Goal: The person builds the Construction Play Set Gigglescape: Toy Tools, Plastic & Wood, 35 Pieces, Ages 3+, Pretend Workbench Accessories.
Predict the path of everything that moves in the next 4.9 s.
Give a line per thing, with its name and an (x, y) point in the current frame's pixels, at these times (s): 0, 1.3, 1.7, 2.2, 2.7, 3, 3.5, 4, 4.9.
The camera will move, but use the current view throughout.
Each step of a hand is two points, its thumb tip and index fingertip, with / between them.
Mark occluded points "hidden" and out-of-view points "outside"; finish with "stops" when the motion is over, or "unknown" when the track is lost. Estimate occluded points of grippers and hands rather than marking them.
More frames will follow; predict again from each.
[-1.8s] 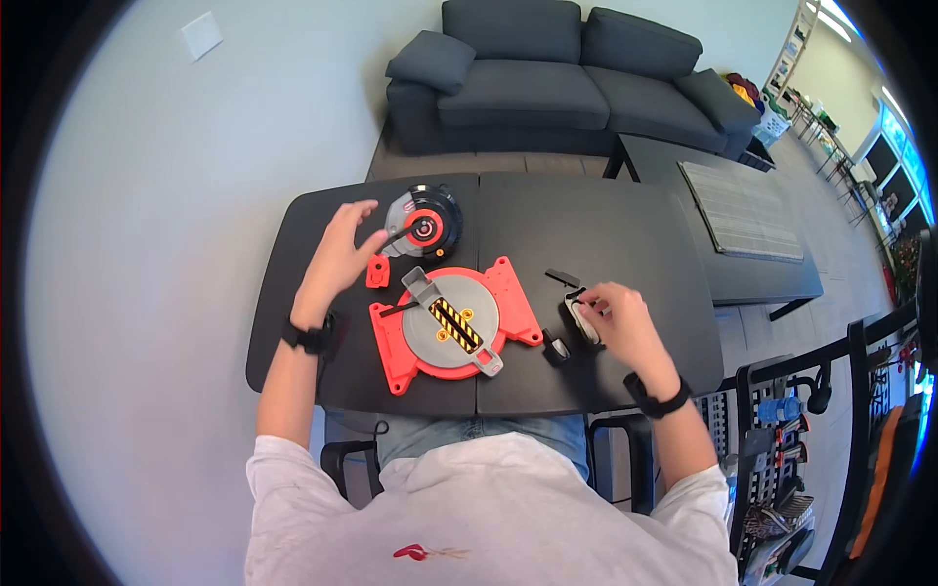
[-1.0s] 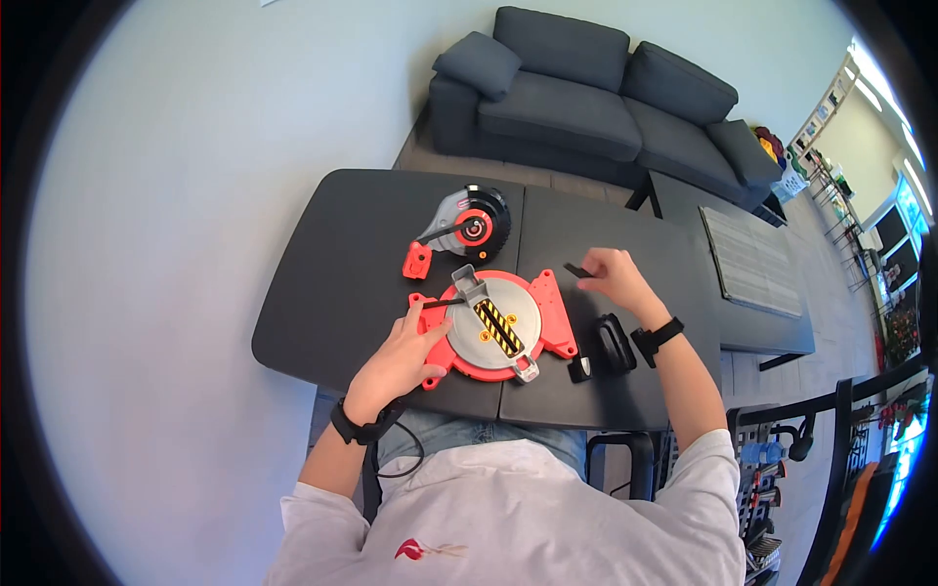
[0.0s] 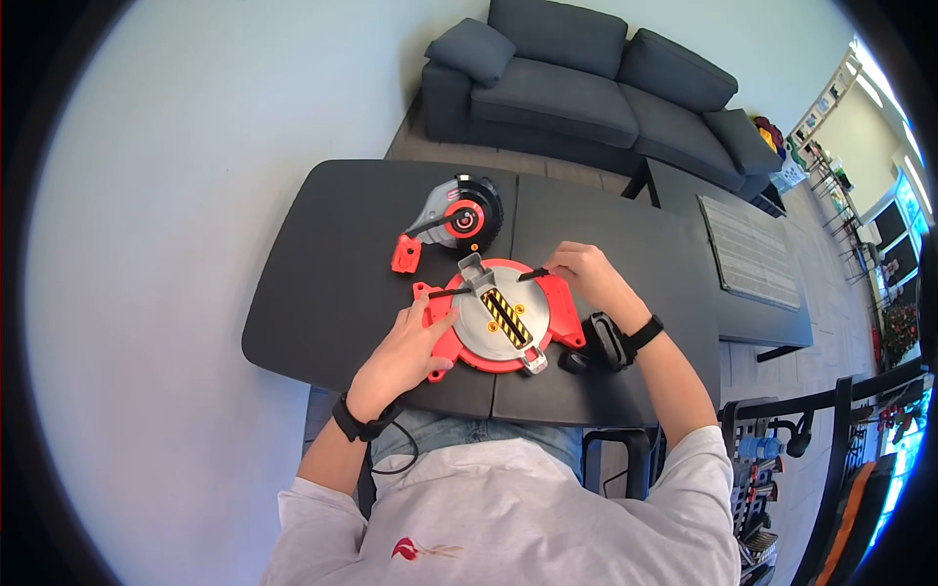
toy miter saw head with black blade guard: (462, 217) (457, 214) (458, 214) (450, 213) (451, 196) (505, 219) (541, 246) (528, 254) (512, 248)
left hand: (446, 366)/(454, 313) (428, 236)/(409, 211) (428, 217)/(431, 204) (422, 217)/(424, 208) (415, 207)/(415, 193) (457, 219)/(457, 205) (495, 238)/(497, 225) (481, 248)/(486, 237) (465, 249)/(468, 238)
right hand: (557, 269)/(552, 267) (556, 325)/(550, 301) (567, 333)/(560, 313) (552, 329)/(545, 312) (544, 306)/(547, 278) (527, 300)/(552, 284) (553, 321)/(595, 281) (542, 318)/(579, 284) (540, 306)/(560, 265)

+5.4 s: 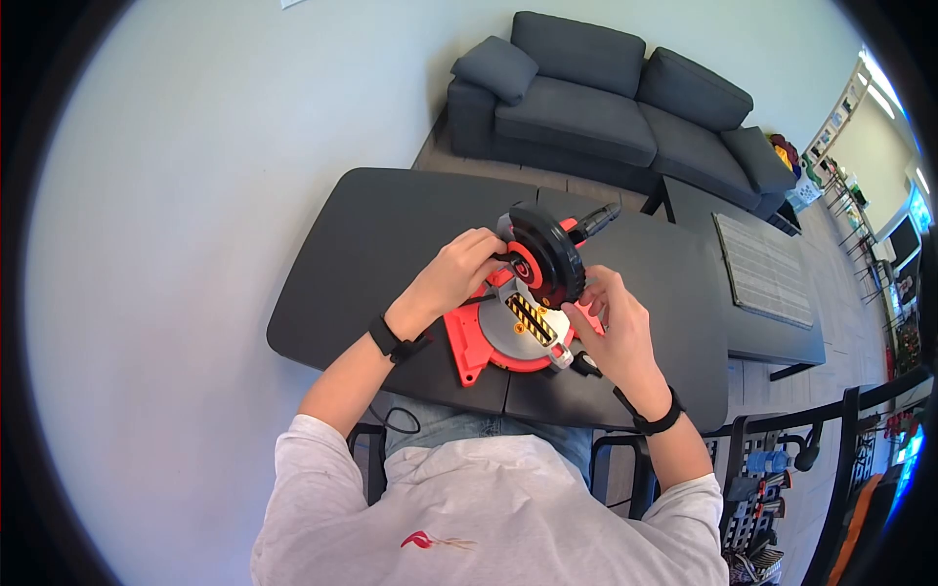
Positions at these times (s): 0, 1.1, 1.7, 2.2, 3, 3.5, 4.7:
toy miter saw head with black blade guard: (541, 258) (540, 269) (541, 272) (540, 275) (546, 280) stops
left hand: (498, 263)/(500, 252) (507, 285)/(513, 243) (496, 277)/(504, 262) (492, 280)/(500, 266) (470, 346)/(475, 315) (486, 380)/(491, 353) (484, 368)/(492, 340)
right hand: (567, 308)/(584, 270) (564, 322)/(575, 262) (566, 326)/(576, 267) (564, 327)/(574, 268) (615, 362)/(640, 340) (723, 439)/(759, 410) (737, 428)/(762, 397)

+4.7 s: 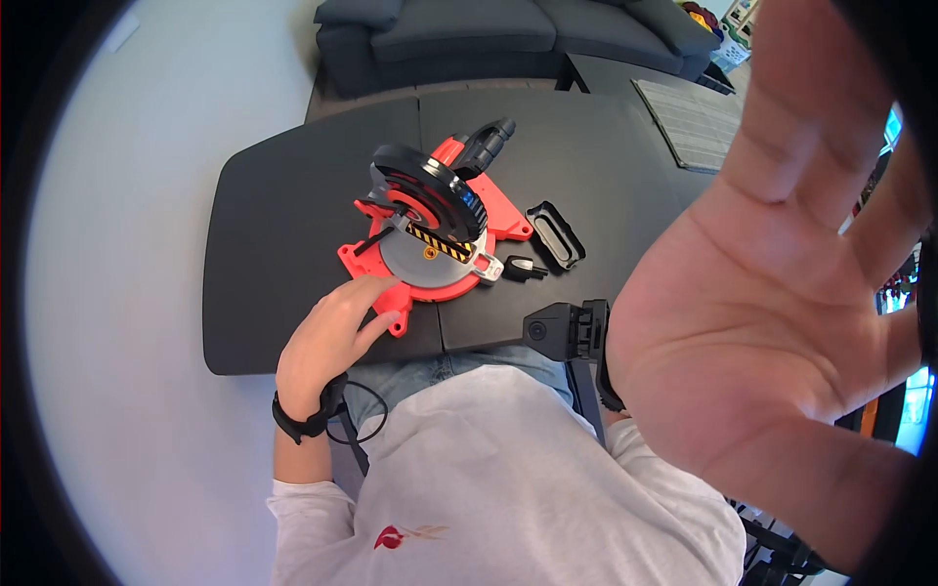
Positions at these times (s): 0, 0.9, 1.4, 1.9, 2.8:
right hand: (729, 361)/(767, 304) (747, 357)/(776, 301) (762, 348)/(784, 287) (759, 352)/(772, 280) (774, 329)/(775, 257)

